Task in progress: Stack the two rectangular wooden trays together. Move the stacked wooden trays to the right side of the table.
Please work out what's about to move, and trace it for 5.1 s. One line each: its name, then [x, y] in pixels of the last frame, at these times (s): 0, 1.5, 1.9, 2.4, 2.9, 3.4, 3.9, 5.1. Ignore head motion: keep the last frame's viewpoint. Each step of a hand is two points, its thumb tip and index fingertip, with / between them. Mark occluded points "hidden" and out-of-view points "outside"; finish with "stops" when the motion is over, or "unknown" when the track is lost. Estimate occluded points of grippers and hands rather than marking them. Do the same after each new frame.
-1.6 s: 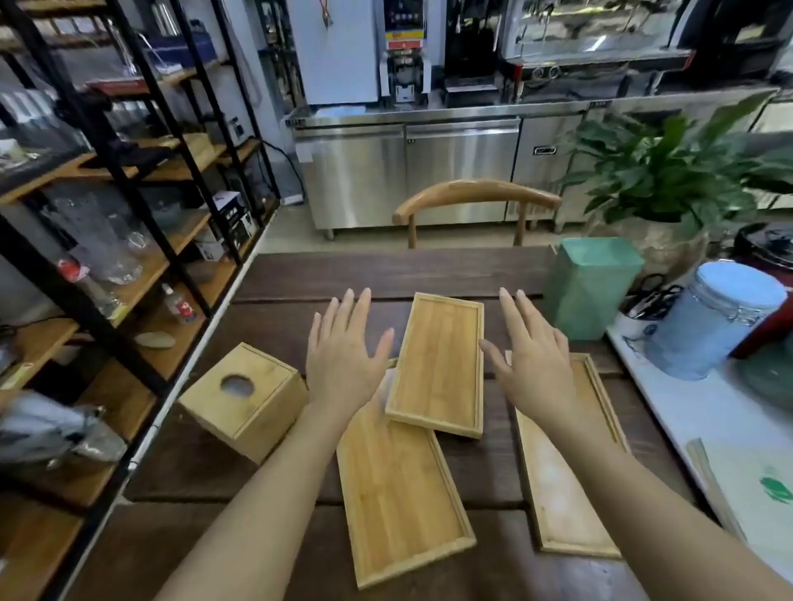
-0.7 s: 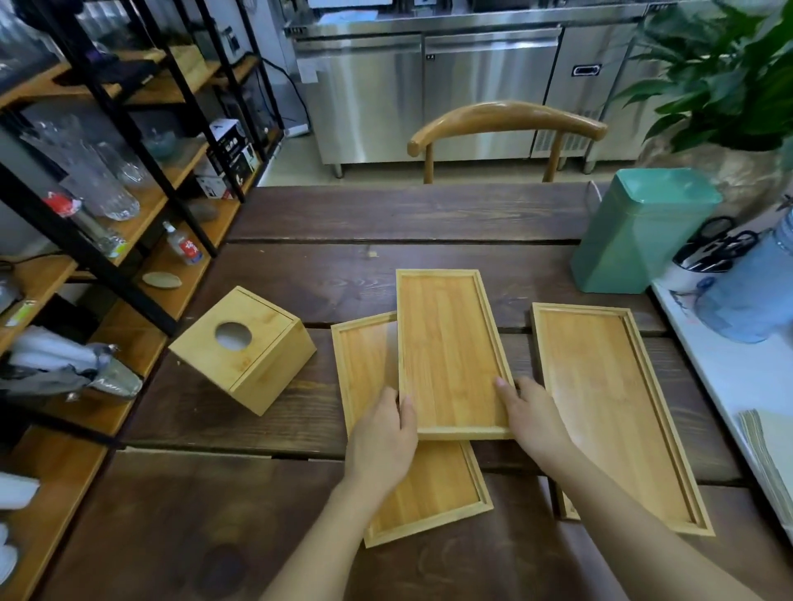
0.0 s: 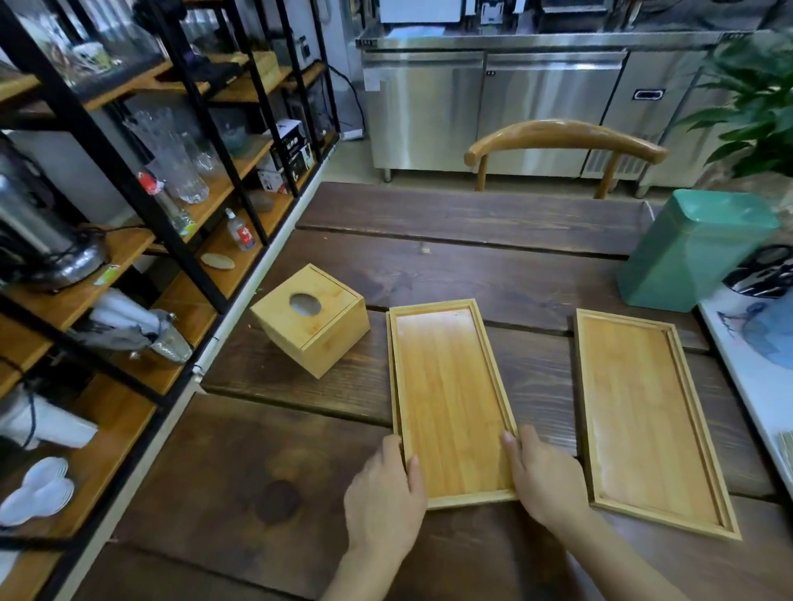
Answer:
rectangular wooden tray: [646, 413] [646, 413] [646, 413] [653, 420] [626, 403] [459, 390] [446, 392] [494, 395]
left hand: [414, 448]/[399, 426] [408, 447]/[397, 412] [552, 419]/[531, 370] [623, 437]/[600, 409] [571, 399]/[567, 398] [411, 415]/[406, 407] [405, 414]/[397, 395] [460, 418]/[444, 382]
right hand: [503, 433]/[514, 446] [492, 433]/[507, 447] [610, 429]/[618, 421] [694, 454]/[713, 450] [689, 427]/[674, 446] [513, 393]/[502, 411] [495, 391]/[490, 408] [553, 410]/[540, 391]

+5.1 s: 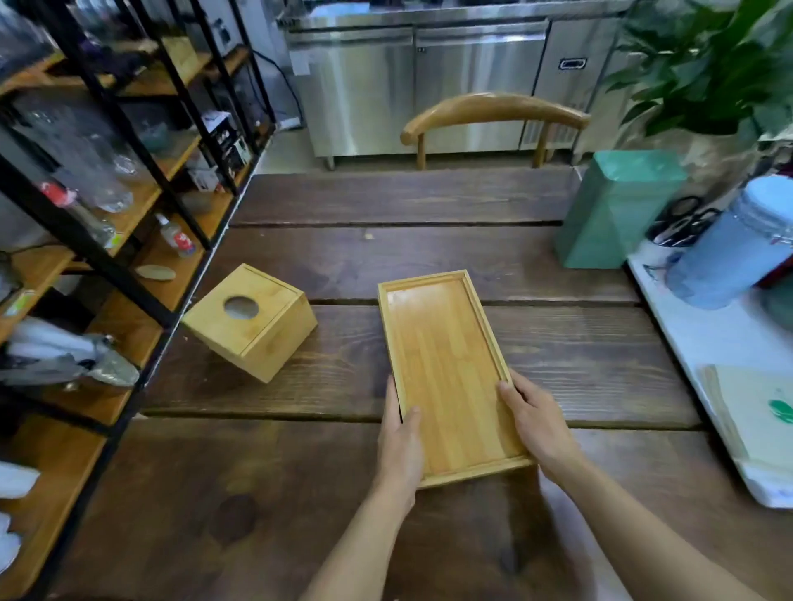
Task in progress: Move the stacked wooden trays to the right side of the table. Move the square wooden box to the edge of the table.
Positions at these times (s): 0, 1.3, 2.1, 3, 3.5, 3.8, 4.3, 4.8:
rectangular wooden tray: [449, 372] [618, 357] [608, 355] [597, 322] [597, 322] [597, 322] [597, 322] hidden
square wooden tissue box: [250, 321] [250, 321] [250, 321] [250, 321] [250, 321] [257, 320] [232, 367] outside
left hand: [415, 400]/[397, 367] [671, 463]/[589, 362] [646, 458]/[615, 363] [446, 375]/[403, 332] [200, 314]/[151, 323] [221, 302]/[205, 316] [185, 357]/[161, 364] outside
right hand: [502, 379]/[490, 362] [700, 411]/[697, 385] [709, 465]/[701, 389] [517, 369]/[522, 316] [283, 294]/[315, 277] [272, 303]/[298, 297] [228, 373]/[280, 333] outside/[158, 552]

